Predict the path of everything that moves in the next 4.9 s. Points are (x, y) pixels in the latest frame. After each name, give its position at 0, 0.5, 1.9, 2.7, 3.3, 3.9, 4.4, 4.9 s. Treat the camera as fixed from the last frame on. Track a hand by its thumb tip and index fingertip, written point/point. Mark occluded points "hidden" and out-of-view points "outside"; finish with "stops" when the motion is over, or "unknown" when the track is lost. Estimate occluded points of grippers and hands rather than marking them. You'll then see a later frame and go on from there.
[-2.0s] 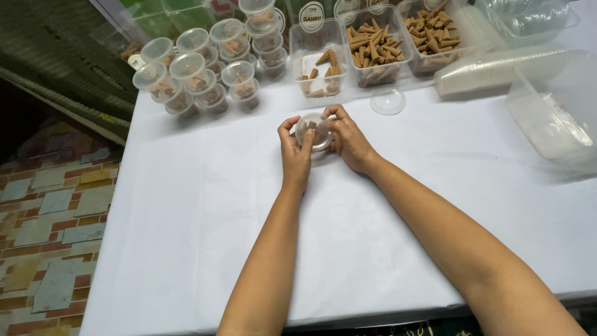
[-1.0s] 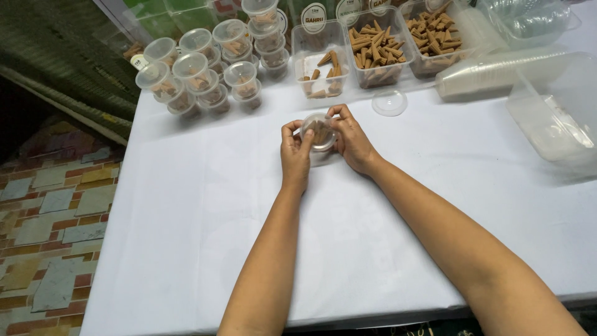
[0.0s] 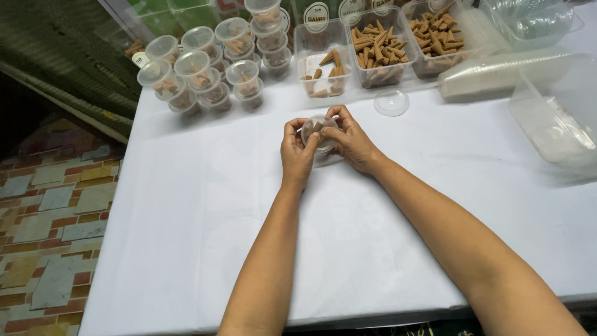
lidded clear cup of incense cones: (320, 135) (296, 124) (239, 68) stops
small clear plastic cup: hidden hidden hidden hidden hidden (452, 84) (321, 119) (326, 110)
left hand: (319, 135)/(308, 123) (291, 126)/(280, 122) (246, 97)/(228, 79) (328, 121)/(316, 102) (434, 115)/(438, 89) (437, 106)/(453, 65) (336, 121)/(307, 105) (334, 119)/(312, 99)
right hand: (319, 129)/(324, 118) (303, 142)/(313, 116) (255, 90)/(255, 64) (336, 122)/(320, 111) (477, 78)/(474, 50) (475, 84)/(482, 52) (457, 82)/(458, 58) (330, 58)/(328, 56)

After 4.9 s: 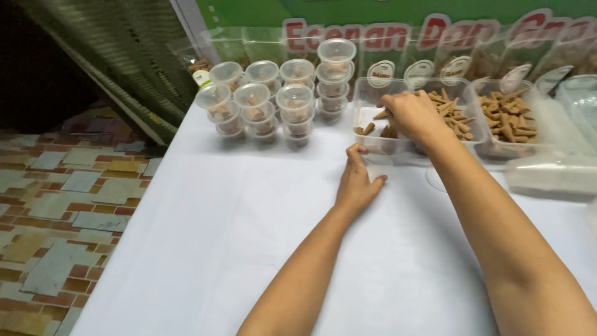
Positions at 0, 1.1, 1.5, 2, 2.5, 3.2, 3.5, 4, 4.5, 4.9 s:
brown incense cone: (382, 115) (372, 154) (367, 160) stops
brown incense cone: hidden (387, 119) (388, 121) (381, 104) (372, 150) (362, 154) (363, 154) (371, 155) stops
brown incense cone: (368, 129) (368, 129) (368, 129) (368, 129) (368, 129) (368, 129) (371, 127) (385, 137) (372, 156) (370, 157)
left hand: (383, 177)/(364, 151) (391, 175)/(363, 145) (384, 173)/(360, 148) (383, 171)/(360, 146) stops
right hand: (388, 111)/(386, 109) (376, 157)/(372, 157) (391, 116)/(392, 115) (383, 109)/(381, 104) (374, 157)/(364, 150) (374, 129)/(367, 124) (372, 131)/(375, 127) (395, 136)/(386, 131) (388, 137)/(385, 135) (385, 136)/(379, 132)

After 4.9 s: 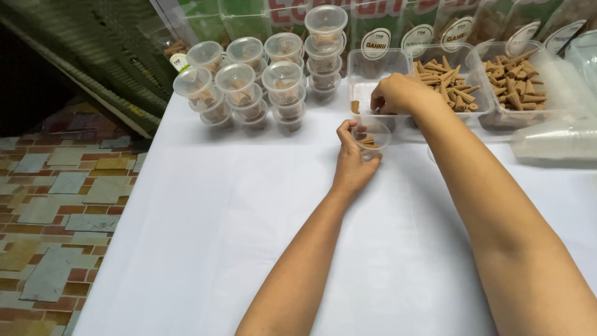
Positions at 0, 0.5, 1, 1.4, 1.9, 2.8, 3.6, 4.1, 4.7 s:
small clear plastic cup: (370, 138) (373, 138) (382, 139) (381, 146) (389, 171) (370, 169) (370, 175) (378, 178) (370, 178)
round clear plastic lid: (444, 153) (444, 153) (444, 153) (446, 150) (456, 170) (371, 164) (371, 170) (380, 176) (370, 176)
brown incense cone: (379, 108) (377, 113) (384, 139) (384, 143) (393, 167) hidden hidden hidden hidden
left hand: (379, 157)/(357, 124) (385, 156)/(360, 122) (395, 160)/(369, 123) (395, 166)/(371, 127) (402, 191)/(375, 152) (365, 165)/(357, 148) (363, 158)/(366, 155) (370, 160)/(373, 156) (358, 156)/(368, 160)
right hand: (383, 115)/(377, 111) (375, 115)/(376, 111) (424, 117)/(424, 119) (434, 156)/(440, 138) (427, 173)/(443, 148) (391, 161)/(385, 151) (386, 165)/(382, 152) (391, 161)/(382, 152) (380, 171)/(377, 157)

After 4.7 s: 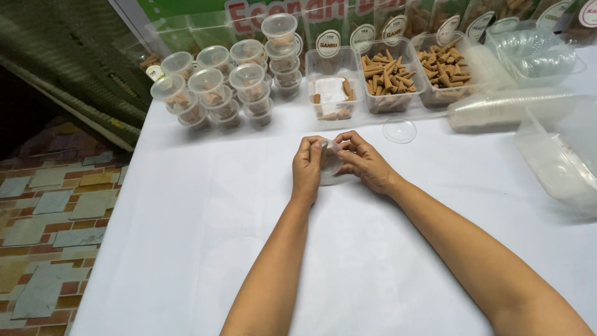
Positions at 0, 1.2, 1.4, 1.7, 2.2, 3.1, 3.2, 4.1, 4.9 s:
right hand: (337, 152)/(334, 141) (343, 146)/(340, 137) (340, 153)/(338, 144) (343, 144)/(340, 136) (343, 148)/(340, 140) (345, 146)/(342, 138) (342, 151)/(338, 143) (347, 144)/(343, 134) (340, 148)/(335, 138)

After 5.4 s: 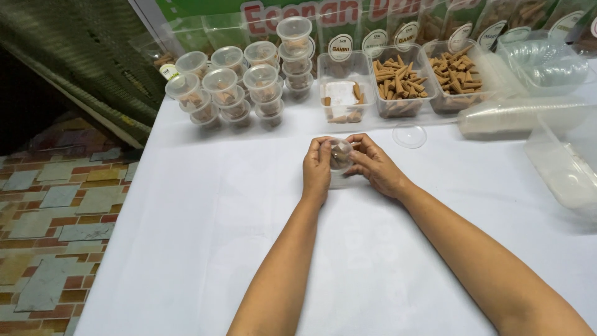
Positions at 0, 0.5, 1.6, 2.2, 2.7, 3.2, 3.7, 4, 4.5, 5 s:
small clear plastic cup: (340, 158) (344, 155) (345, 159) (342, 165) (343, 167) (341, 163) (340, 158) (344, 148) (345, 143) (313, 135)
round clear plastic lid: (340, 154) (344, 152) (345, 155) (342, 162) (343, 164) (341, 160) (340, 154) (344, 145) (345, 140) (313, 132)
left hand: (328, 142)/(334, 141) (339, 147)/(334, 138) (332, 144)/(336, 142) (334, 143)/(342, 147) (334, 145)/(341, 149) (333, 143)/(339, 147) (326, 143)/(333, 142) (342, 149)/(330, 138) (351, 155)/(328, 139) (317, 140)/(295, 137)
right hand: (348, 150)/(344, 140) (357, 143)/(355, 136) (355, 146)/(352, 138) (351, 154)/(347, 144) (350, 151)/(346, 146) (349, 155)/(345, 144) (351, 152)/(349, 139) (356, 145)/(356, 132) (360, 141)/(360, 132) (341, 158)/(340, 139)

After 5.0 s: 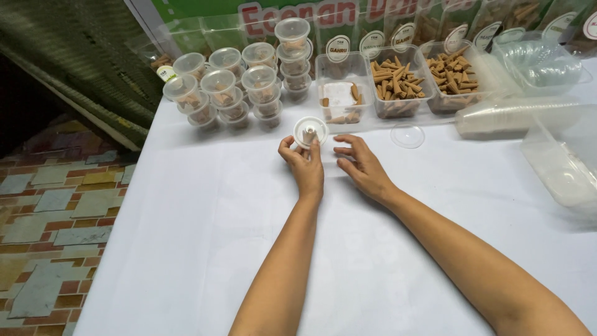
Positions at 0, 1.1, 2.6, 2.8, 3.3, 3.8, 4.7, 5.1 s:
small clear plastic cup: (311, 134) (299, 113) (304, 112) stops
round clear plastic lid: (311, 132) (300, 108) stops
small clear plastic cup: hidden hidden hidden hidden hidden (463, 120) (379, 152) (348, 144)
left hand: (315, 140)/(293, 137) (294, 128)/(287, 121) (321, 137)/(308, 118) (356, 150)/(357, 128) (457, 144)/(466, 110) (460, 137)/(470, 106) (384, 166)/(371, 135) (362, 147)/(336, 132)
right hand: (338, 158)/(337, 139) (305, 143)/(302, 110) (456, 145)/(444, 126) (500, 133)/(499, 103) (490, 138)/(496, 99) (474, 132)/(497, 101) (404, 161)/(400, 138) (380, 124)/(375, 112)

